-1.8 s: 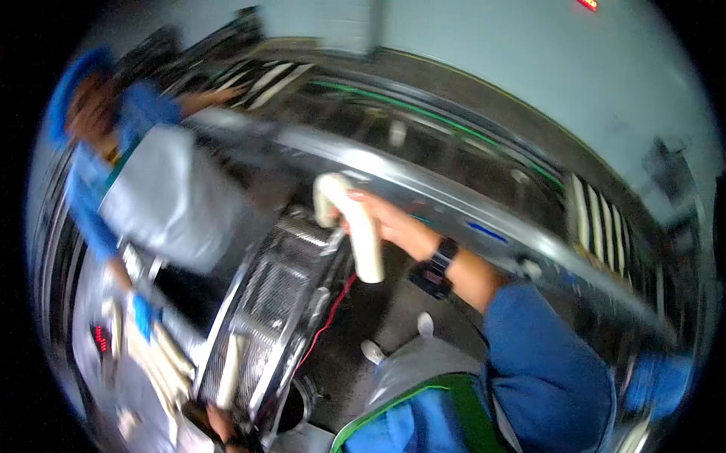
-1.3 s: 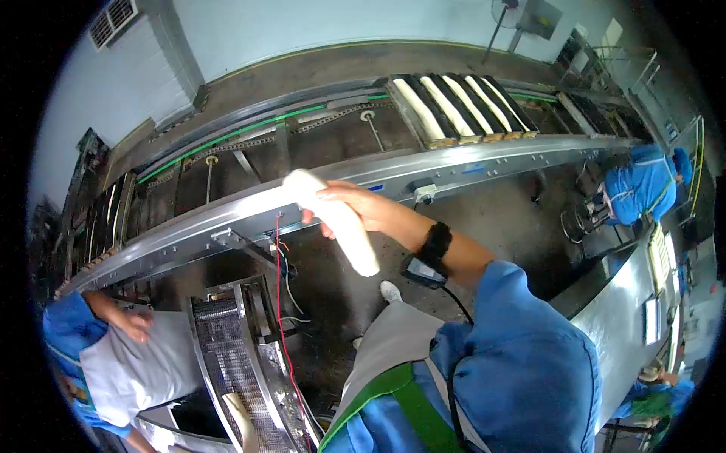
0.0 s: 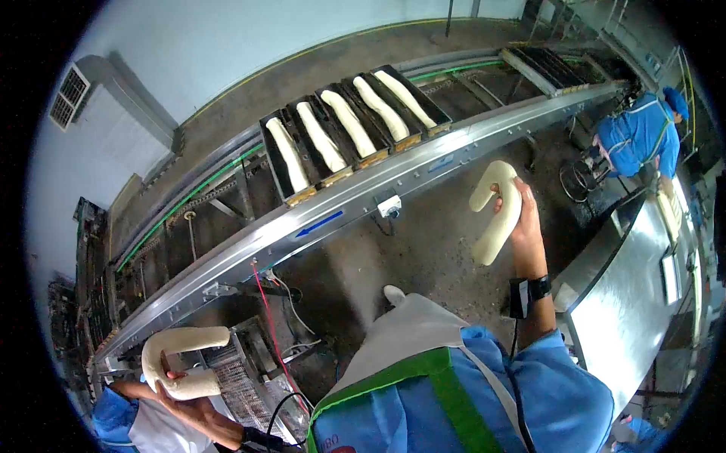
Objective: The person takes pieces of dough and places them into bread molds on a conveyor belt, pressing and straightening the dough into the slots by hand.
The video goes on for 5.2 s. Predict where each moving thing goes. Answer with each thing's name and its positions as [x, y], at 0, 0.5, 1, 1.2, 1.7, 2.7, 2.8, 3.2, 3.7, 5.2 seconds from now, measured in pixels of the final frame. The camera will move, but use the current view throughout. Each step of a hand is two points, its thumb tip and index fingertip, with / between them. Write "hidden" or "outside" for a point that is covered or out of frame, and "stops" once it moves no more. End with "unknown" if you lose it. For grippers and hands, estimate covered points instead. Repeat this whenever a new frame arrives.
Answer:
long white dough roll: [507, 188] [537, 164] [586, 175] [605, 165] [573, 52] [278, 146] stops
long white dough roll: [153, 353] [172, 343] [174, 301] [170, 284] [187, 243] [392, 127] [434, 128] [541, 104] [498, 102] [300, 140]
black five-slot bread mold: [547, 68] [547, 68] [547, 68] [547, 68] [547, 68] [547, 68] [547, 68] [547, 68] [547, 68] [441, 102]
left hand: [146, 386]/[138, 359] [206, 359]/[204, 338] [221, 308]/[221, 291] [237, 274]/[236, 259] [489, 61]/[451, 61] [532, 45]/[514, 46] [539, 49]/[525, 52] [540, 52]/[540, 50] [506, 89]/[501, 85] [475, 229]/[470, 225]
right hand: [520, 179]/[505, 176] [545, 153]/[531, 154] [593, 169]/[580, 168] [611, 157]/[599, 157] [575, 45]/[567, 47] [521, 77]/[510, 61] [531, 81]/[523, 73] [577, 84]/[570, 73] [523, 95]/[518, 90] [491, 111]/[490, 105]

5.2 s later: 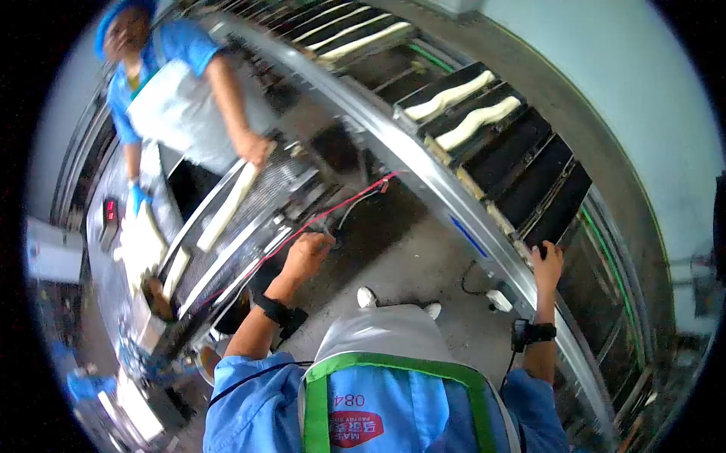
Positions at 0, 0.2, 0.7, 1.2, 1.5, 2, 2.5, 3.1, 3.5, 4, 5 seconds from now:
long white dough roll: [176, 273] [176, 273] [185, 252] [206, 235] [187, 174] outside [473, 79] [473, 79] [457, 58] [439, 54] [439, 54]
long white dough roll: hidden hidden hidden hidden [181, 122] [181, 122] [453, 71] [439, 70] [423, 42] stops
black five-slot bread mold: [503, 153] [440, 105] [360, 68] [370, 50] [376, 45] [417, 40] [437, 38] [433, 42] [409, 30] stops
left hand: [325, 249]/[329, 241] [259, 252]/[255, 243] [188, 276]/[175, 271] [190, 277]/[184, 270] [182, 202]/[189, 194] [448, 11]/[449, 7] [447, 95]/[448, 93] [404, 90]/[399, 89] [419, 99]/[429, 97] [394, 110]/[393, 96] [365, 266]/[361, 268]
right hand: [538, 247]/[548, 244] [492, 204]/[499, 193] [433, 150]/[438, 136] [420, 139]/[424, 128] [422, 140]/[427, 129] [430, 143]/[432, 134] [438, 145]/[438, 132] [417, 130]/[425, 126] [437, 150]/[437, 136] [515, 223]/[519, 217] [514, 344]/[518, 336]

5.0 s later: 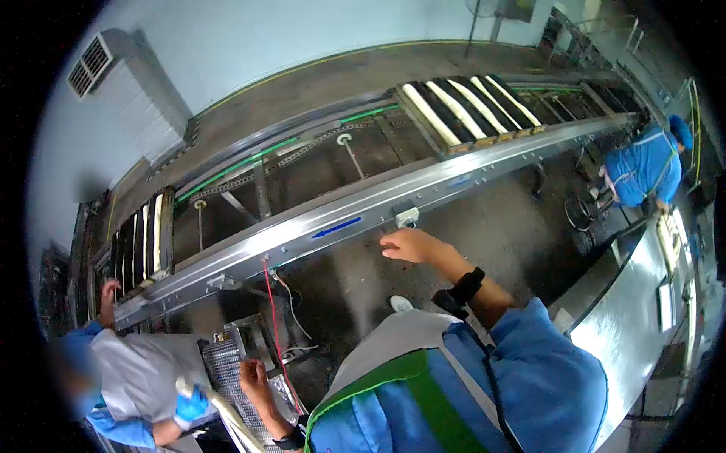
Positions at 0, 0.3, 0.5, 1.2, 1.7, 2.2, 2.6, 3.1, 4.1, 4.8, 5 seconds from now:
long white dough roll: hidden hidden hidden hidden hidden outside outside outside outside outside [410, 349]
left hand: [258, 362]/[259, 365] [273, 335]/[272, 343] [278, 320]/[279, 327] [343, 295]/[341, 296] [403, 290]/[400, 292] [456, 287]/[450, 290] [476, 280]/[467, 283] [482, 358]/[469, 369] outside outside outside
right hand: [386, 255]/[385, 246] [438, 228]/[440, 223] [457, 204]/[456, 188] [462, 152]/[472, 142] [466, 149]/[467, 141] [514, 129]/[522, 124] [508, 136]/[511, 129] [513, 132]/[512, 126] [539, 138]/[532, 119] [528, 328]/[526, 365] [530, 314]/[516, 345]

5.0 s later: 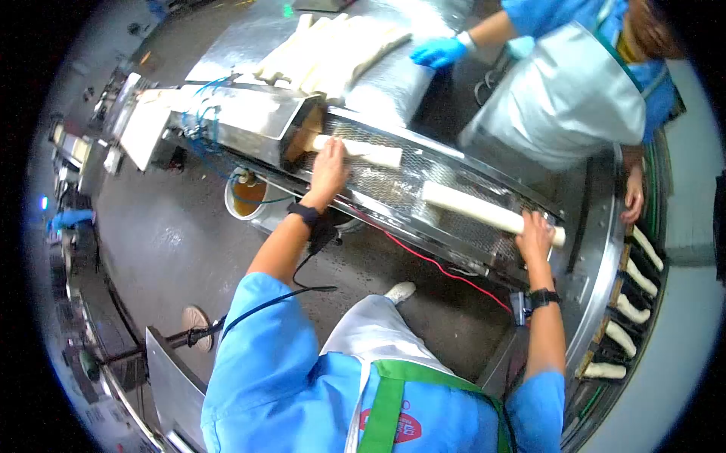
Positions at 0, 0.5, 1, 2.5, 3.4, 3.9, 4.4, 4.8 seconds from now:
long white dough roll: [490, 213] [516, 237] [567, 364] hidden hidden hidden hidden hidden
long white dough roll: [361, 151] [381, 159] [464, 220] hidden hidden hidden hidden hidden
long white dough roll: hidden hidden hidden hidden hidden [589, 218] [571, 222] hidden
left hand: [344, 169]/[339, 139] [341, 150]/[343, 142] [388, 219]/[392, 196] unknown
right hand: [521, 238]/[525, 214] [552, 282]/[559, 276] [590, 417]/[592, 396] unknown

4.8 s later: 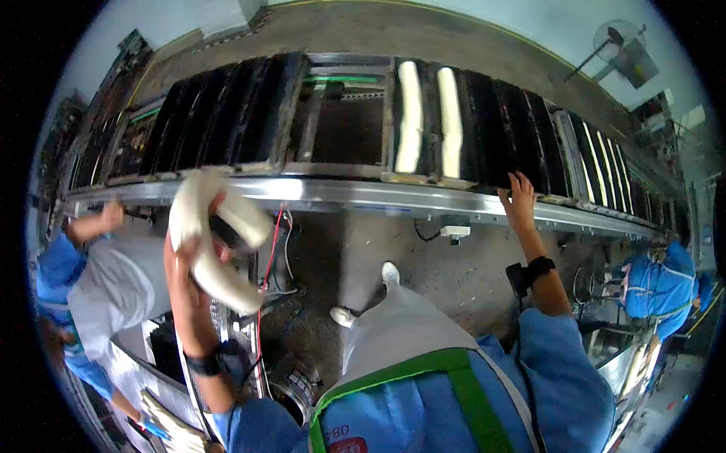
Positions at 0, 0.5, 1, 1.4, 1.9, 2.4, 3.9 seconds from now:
long white dough roll: [191, 210] [464, 115] [407, 152] stops
long white dough roll: hidden [218, 418] [218, 418] [220, 402] [206, 343] [444, 142] [441, 147]
long white dough roll: hidden hidden hidden hidden hidden outside [464, 447]
black five-slot bread mold: [482, 130] [467, 116] [434, 157] [423, 134] [382, 163] [415, 157] [403, 153]
left hand: [189, 239]/[194, 211] [468, 131]/[454, 124] [243, 364]/[224, 362] [233, 433]/[222, 430] [232, 407]/[199, 355] [442, 196]/[433, 182] [347, 394]/[303, 350]
right hand: [501, 190]/[511, 172] [497, 202]/[504, 182] [489, 223]/[499, 207] [488, 201]/[493, 190] [482, 240]/[490, 221] [492, 248]/[495, 230] [498, 251]/[503, 241]

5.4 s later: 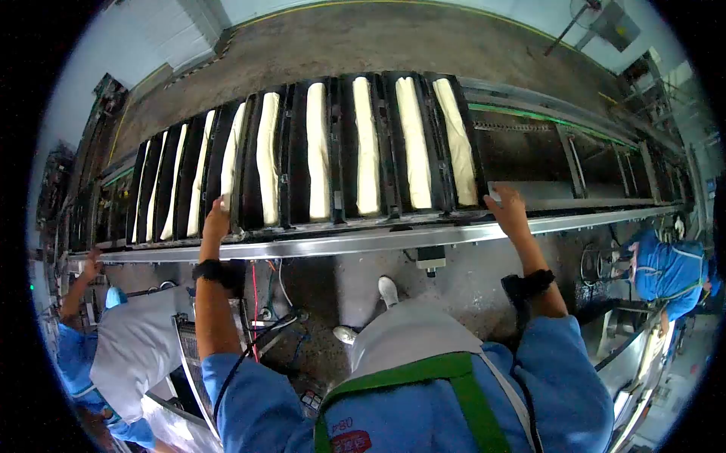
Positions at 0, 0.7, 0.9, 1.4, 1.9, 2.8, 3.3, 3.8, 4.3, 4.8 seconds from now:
long white dough roll: [230, 156] [208, 428] [208, 428] [208, 428] [208, 428] [208, 428] hidden hidden hidden hidden
left hand: [226, 211]/[221, 198] [286, 420]/[277, 417] [302, 449]/[292, 448] outside outside outside [466, 393]/[452, 380] [457, 374]/[444, 357] [459, 373]/[446, 356] [341, 434]/[339, 413]
right hand: [488, 200]/[496, 185] [458, 208]/[474, 206] [459, 215]/[478, 210] [460, 264]/[465, 239] [465, 292]/[463, 277] [510, 304]/[511, 289] [570, 355]/[575, 341] [563, 347]/[568, 332] [573, 349]/[577, 337] [557, 337]/[556, 322]

